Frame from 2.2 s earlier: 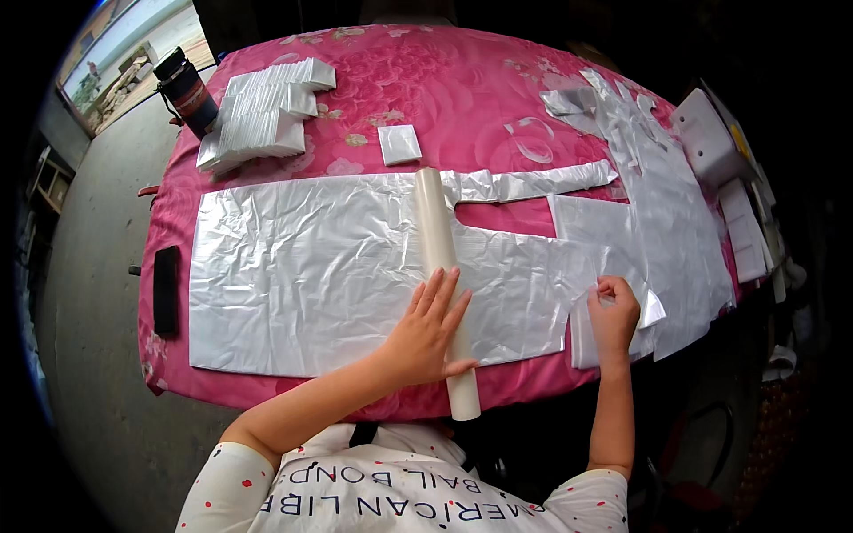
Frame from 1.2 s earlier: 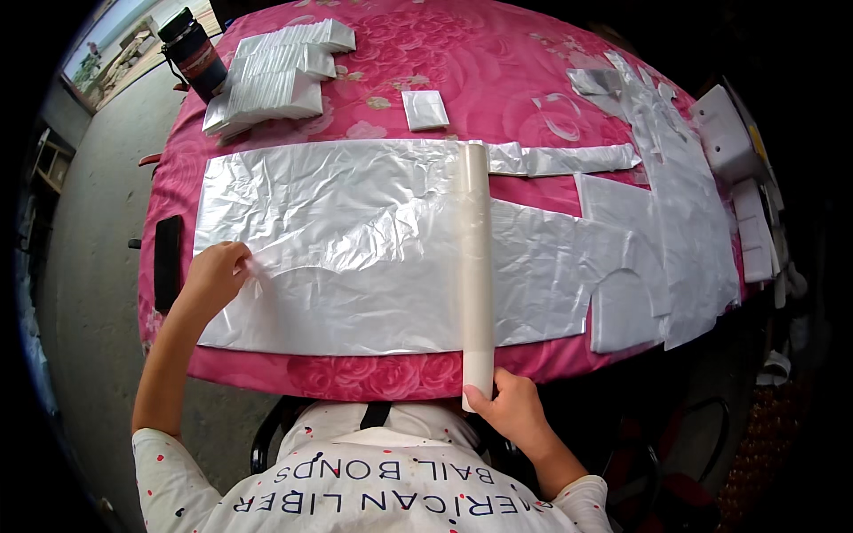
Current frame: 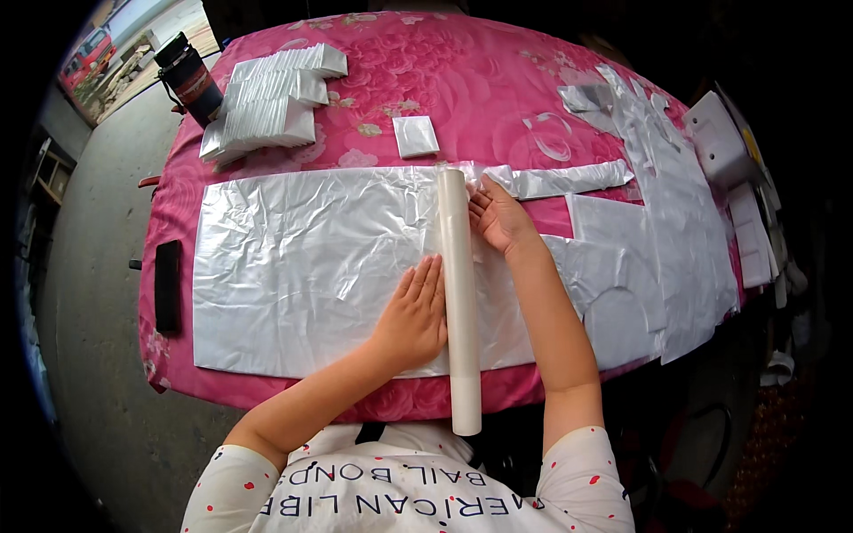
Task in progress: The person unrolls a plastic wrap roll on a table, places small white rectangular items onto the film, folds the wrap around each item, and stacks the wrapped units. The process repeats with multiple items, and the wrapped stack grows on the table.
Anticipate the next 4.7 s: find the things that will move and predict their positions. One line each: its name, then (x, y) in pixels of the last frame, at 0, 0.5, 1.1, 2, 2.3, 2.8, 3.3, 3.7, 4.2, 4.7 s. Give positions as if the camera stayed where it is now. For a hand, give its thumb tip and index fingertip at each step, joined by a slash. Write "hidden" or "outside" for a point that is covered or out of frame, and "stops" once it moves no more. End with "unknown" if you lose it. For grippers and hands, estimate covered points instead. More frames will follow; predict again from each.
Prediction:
cream plastic pipe: (460, 296) (460, 296) (460, 296) (461, 296) (415, 294) (264, 296) (220, 291) (254, 288) (331, 281) (327, 369)
translucent white plastic bag: (357, 270) (357, 270) (334, 273) (325, 276) (300, 274) (242, 282) (214, 279) (247, 262) (331, 262) (329, 347)
left hand: (444, 315)/(440, 269) (443, 317)/(441, 270) (450, 310)/(445, 267) (406, 181)/(427, 195) (321, 200)/(342, 200) (192, 350)/(202, 325) (248, 401)/(205, 364) (255, 428)/(292, 391) (315, 384)/(306, 350) (289, 443)/(316, 436)
right hand: (487, 173)/(469, 183) (673, 158)/(669, 139) (232, 277)/(223, 251) (483, 344)/(481, 294) (384, 358)/(372, 311) (283, 323)/(263, 288) (201, 300)/(195, 247) (220, 256)/(239, 234) (291, 287)/(314, 264) (397, 206)/(396, 204)

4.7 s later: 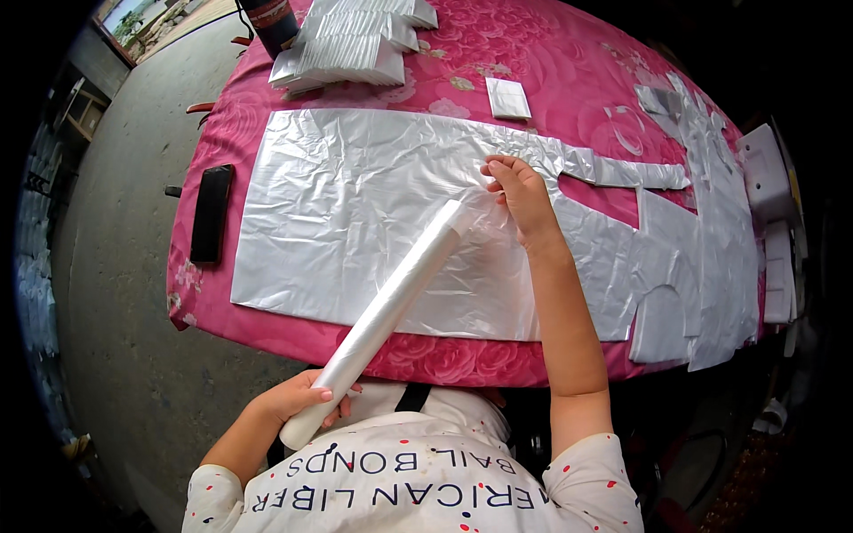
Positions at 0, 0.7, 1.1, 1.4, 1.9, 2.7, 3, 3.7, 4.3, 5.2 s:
cream plastic pipe: (381, 320) (382, 324) (360, 372) (443, 358) (450, 278) (543, 229) (453, 266) (467, 172) stops
translucent white plastic bag: (397, 296) (393, 306) (525, 229) (478, 243) (467, 235) (451, 253) (450, 256) (449, 268) (452, 279) (455, 234)
left hand: (331, 396)/(356, 390) (337, 404)/(358, 385) (309, 431)/(328, 412) (345, 382)/(359, 343) (435, 379)/(453, 320) (431, 390)/(463, 341) (436, 392)/(463, 352) (410, 378)/(429, 363) (409, 373)/(445, 282) (443, 321)/(445, 263)
right hand: (490, 162)/(485, 161) (459, 214)/(460, 221) (596, 162)/(593, 168) (542, 155)/(540, 158) (503, 147)/(506, 135) (553, 256)/(561, 222) (472, 282)/(461, 247) (469, 320)/(439, 297) (471, 305)/(453, 288) (467, 276)/(483, 249)

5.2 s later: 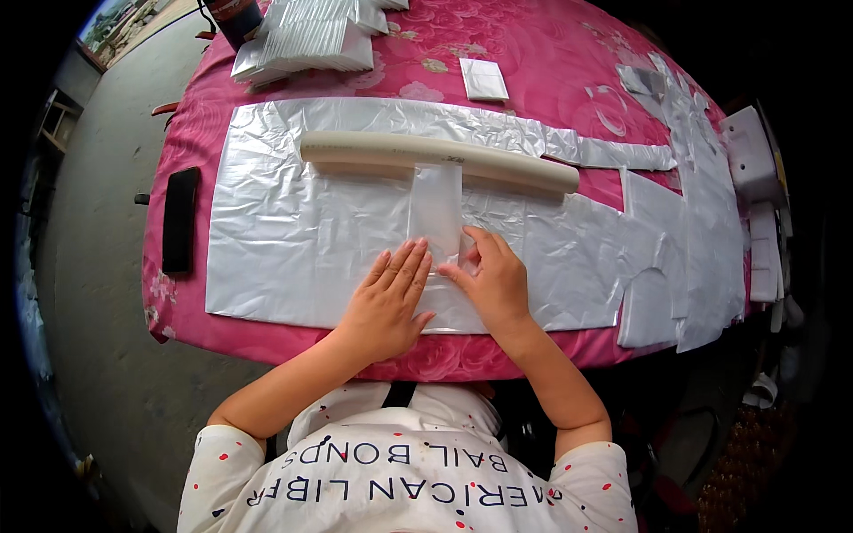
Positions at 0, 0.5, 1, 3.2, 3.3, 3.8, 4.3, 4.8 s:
translucent white plastic bag: (435, 224) (437, 225) (433, 284) (427, 257) (417, 315) (374, 364) (491, 53) (493, 77)
left hand: (426, 315)/(426, 255) (420, 280)/(427, 267) (409, 341)/(429, 310) (460, 326)/(434, 239) (425, 366)/(422, 289) (364, 376)/(389, 335) (368, 333)/(371, 293) (373, 335)/(386, 305)
right hand: (449, 268)/(465, 239) (466, 248)/(448, 226) (453, 310)/(440, 298) (473, 296)/(484, 288) (475, 306)/(484, 298) (404, 372)/(394, 336) (520, 75)/(521, 69) (513, 146)/(511, 120)

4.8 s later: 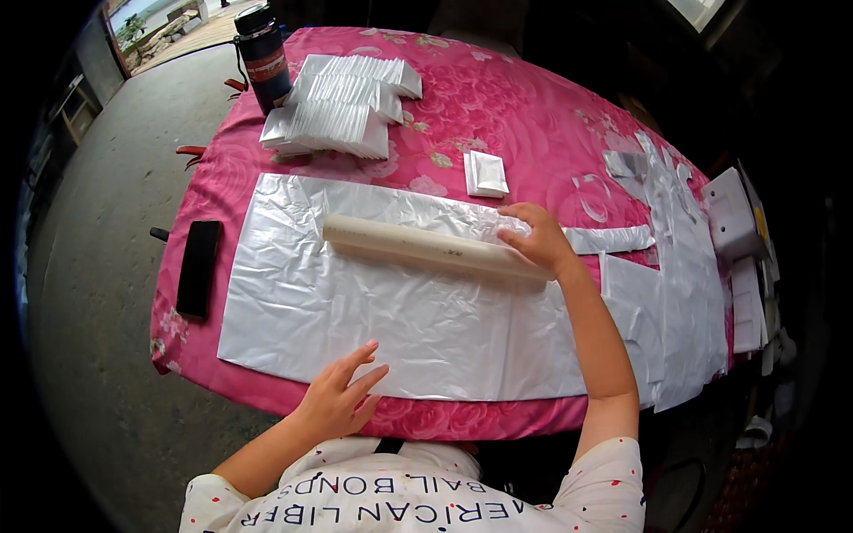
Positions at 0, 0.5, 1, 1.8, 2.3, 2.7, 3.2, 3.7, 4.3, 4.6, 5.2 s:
cream plastic pipe: (446, 249) (466, 317) (511, 330) (525, 333) (512, 332) (511, 335) (510, 336) (510, 336) (510, 336) (510, 336) (505, 330)
translucent white plastic bag: (407, 290) (407, 290) (431, 294) (429, 302) (400, 293) (423, 304) (420, 296) (418, 295) (417, 296) (389, 291) (390, 298)
left hand: (373, 396)/(387, 372) (470, 381)/(483, 324) (504, 382)/(520, 353) (411, 334)/(412, 330) (260, 273)/(272, 249) (472, 334)/(488, 296) (480, 345)/(485, 303) (480, 344)/(485, 303) (484, 346)/(488, 305) (488, 341)/(495, 305) (474, 219)/(484, 236)
right hand: (504, 237)/(504, 212) (494, 376)/(501, 342) (643, 339)/(647, 329) (490, 423)/(501, 408) (485, 430)/(501, 426) (491, 436)/(501, 428) (490, 366)/(511, 374) (572, 217)/(559, 206) (457, 208)/(437, 185) (306, 296)/(307, 264) (521, 359)/(520, 323)

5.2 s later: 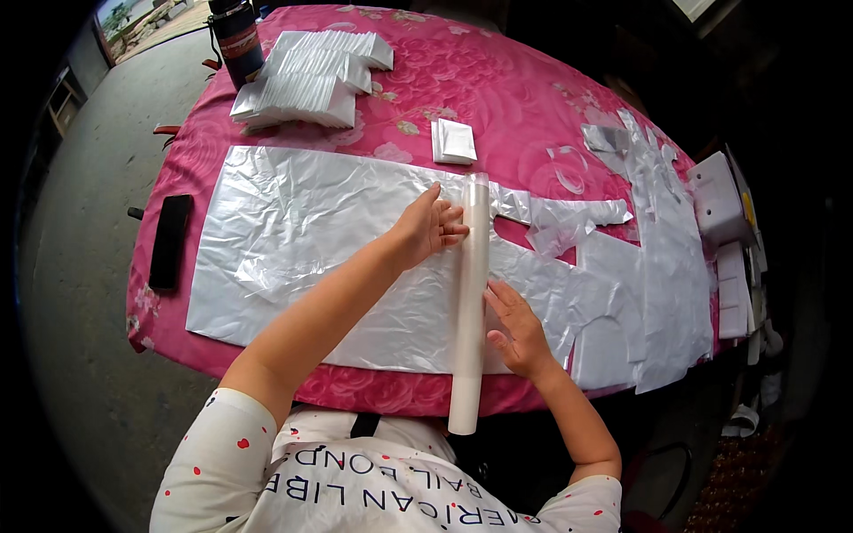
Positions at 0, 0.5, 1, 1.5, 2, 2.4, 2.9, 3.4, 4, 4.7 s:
cream plastic pipe: (471, 300) (359, 285) (246, 266) (244, 266) (315, 252) (341, 260) (331, 340) (323, 347) (323, 380) (391, 324)
translucent white plastic bag: (343, 260) (300, 251) (241, 249) (247, 243) (319, 222) (349, 231) (343, 321) (335, 329) (430, 277) (395, 283)
left hand: (439, 186)/(452, 206) (280, 197)/(305, 197) (213, 351)/(207, 323) (257, 412)/(254, 359) (319, 394)/(324, 369) (314, 368)/(335, 360) (289, 390)/(310, 412) (284, 406)/(303, 419) (285, 441)/(297, 426) (353, 333)/(371, 302)
right hand: (487, 330)/(486, 292) (307, 413)/(276, 364) (238, 292)/(223, 256) (225, 254)/(252, 213) (293, 240)/(304, 212) (309, 264)/(324, 234) (426, 218)/(439, 209) (408, 236)/(402, 243) (507, 204)/(507, 208) (451, 194)/(452, 195)

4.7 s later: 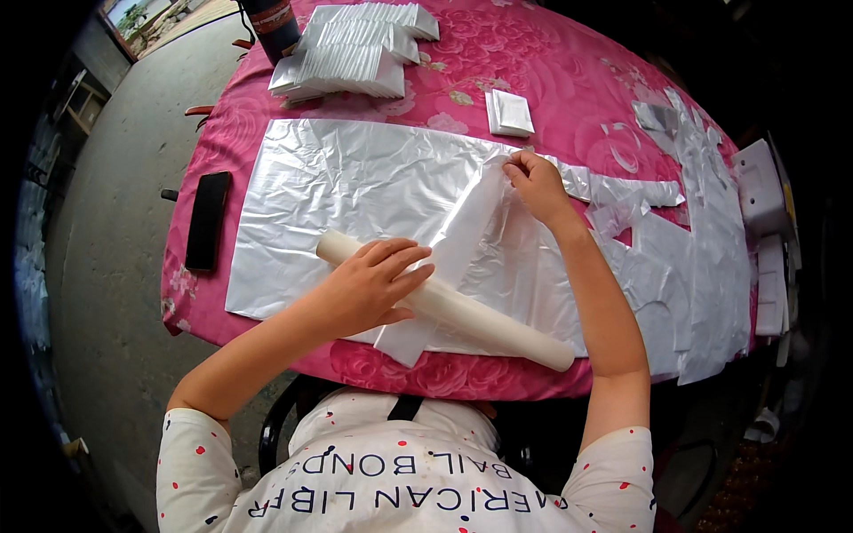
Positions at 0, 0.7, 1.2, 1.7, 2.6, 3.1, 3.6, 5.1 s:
cream plastic pipe: (446, 304) (458, 309) (568, 230) (443, 281) (465, 195) stops
translucent white plastic bag: (448, 260) (445, 251) (448, 254) (447, 267) (444, 291) (447, 297) (450, 248) (444, 300)
left hand: (405, 313)/(426, 281) (429, 398)/(446, 340) (425, 396)/(449, 342) (432, 399)/(453, 347) (417, 400)/(435, 374) (413, 353)/(437, 297) (432, 319)/(423, 257) (409, 332)/(443, 311)
right hand: (506, 168)/(506, 169) (481, 270)/(482, 229) (565, 269)/(576, 224) (458, 294)/(436, 262) (467, 327)/(443, 306) (459, 321)/(447, 301) (457, 278)/(461, 287) (462, 331)/(452, 318)

